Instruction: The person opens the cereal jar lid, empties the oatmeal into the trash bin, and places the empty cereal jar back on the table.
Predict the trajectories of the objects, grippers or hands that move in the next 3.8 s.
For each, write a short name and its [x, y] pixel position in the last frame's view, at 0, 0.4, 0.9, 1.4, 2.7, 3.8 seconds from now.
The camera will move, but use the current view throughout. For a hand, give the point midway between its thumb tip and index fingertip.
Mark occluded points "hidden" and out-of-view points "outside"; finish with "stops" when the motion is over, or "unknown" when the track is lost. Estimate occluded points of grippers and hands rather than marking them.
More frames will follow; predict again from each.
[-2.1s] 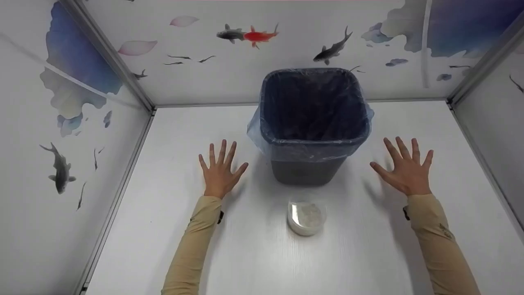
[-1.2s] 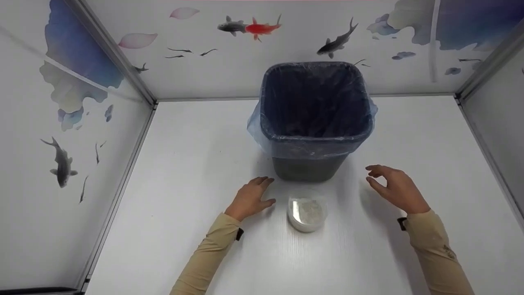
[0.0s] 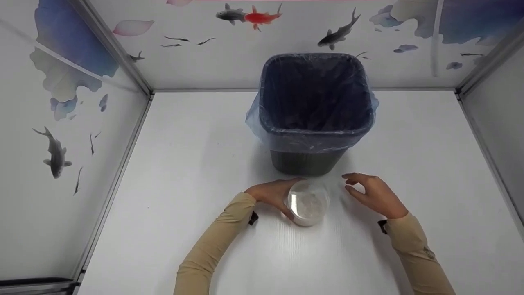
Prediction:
clear plastic cereal jar: [306, 206] [302, 203] [295, 202] [293, 199] [285, 205] [292, 200]
right hand: [347, 184] [347, 184] [327, 191] [308, 197] [308, 216] [305, 198]

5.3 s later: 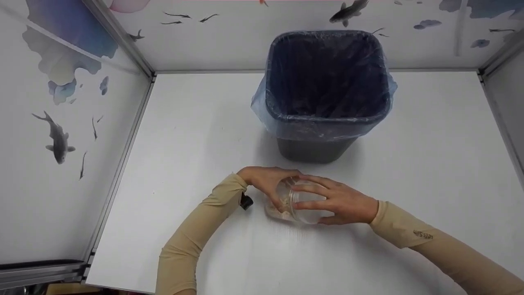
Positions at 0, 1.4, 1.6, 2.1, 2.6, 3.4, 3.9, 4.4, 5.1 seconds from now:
clear plastic cereal jar: [287, 199] [265, 179] [263, 176] [258, 169] [252, 159] [229, 124] [218, 103] [219, 100] [222, 93]
clear round jar lid: [309, 202] [370, 175] [378, 170] [379, 168] stops
left hand: [298, 197] [267, 176] [265, 174] [261, 167] [254, 158] [233, 124] [222, 106] [223, 102] [225, 96]
right hand: [310, 215] [366, 179] [370, 173] [370, 170] [371, 168] [391, 142] [409, 108] [392, 76] [384, 89]

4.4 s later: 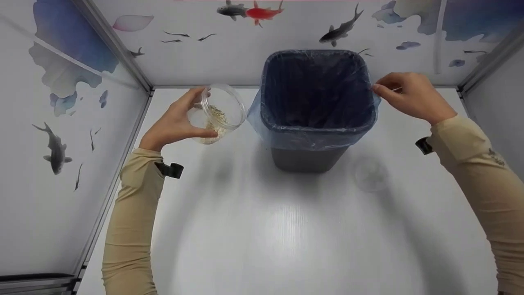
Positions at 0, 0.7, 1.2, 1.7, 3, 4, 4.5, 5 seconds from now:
clear plastic cereal jar: [216, 112] [220, 106] [231, 91] [242, 81] [259, 65] [269, 70] [272, 72] [276, 73]
left hand: [220, 114] [222, 108] [232, 94] [244, 84] [268, 65] [275, 69] [279, 70] [280, 71]
right hand: [376, 91] [370, 102] stops

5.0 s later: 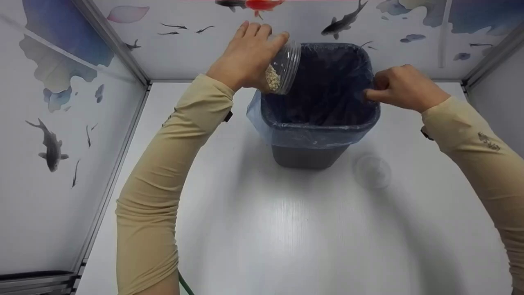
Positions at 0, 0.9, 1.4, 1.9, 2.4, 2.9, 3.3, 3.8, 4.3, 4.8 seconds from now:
clear plastic cereal jar: [277, 67] [282, 67] [284, 68] [284, 67] [287, 68] [288, 69] [288, 69] [289, 69] [290, 69] [293, 71]
left hand: [281, 65] [286, 68] [285, 70] [286, 68] [288, 69] [288, 69] [289, 69] stops

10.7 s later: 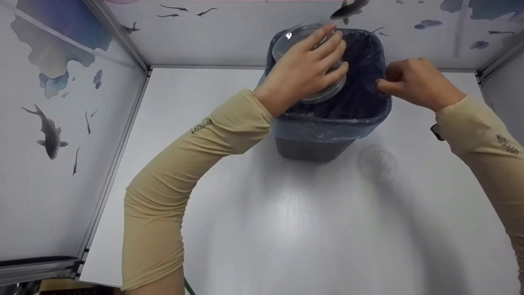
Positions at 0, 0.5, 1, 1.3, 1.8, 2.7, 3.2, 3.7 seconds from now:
clear plastic cereal jar: [309, 62] [305, 64] [286, 52] [266, 52] [235, 67] [235, 123] [251, 151] hidden
left hand: [338, 59] [324, 59] [289, 54] [265, 54] [233, 70] [234, 129] [252, 154] unknown
right hand: [384, 88] [382, 90] [399, 84] [404, 96] [400, 111] [400, 126] [405, 136] unknown

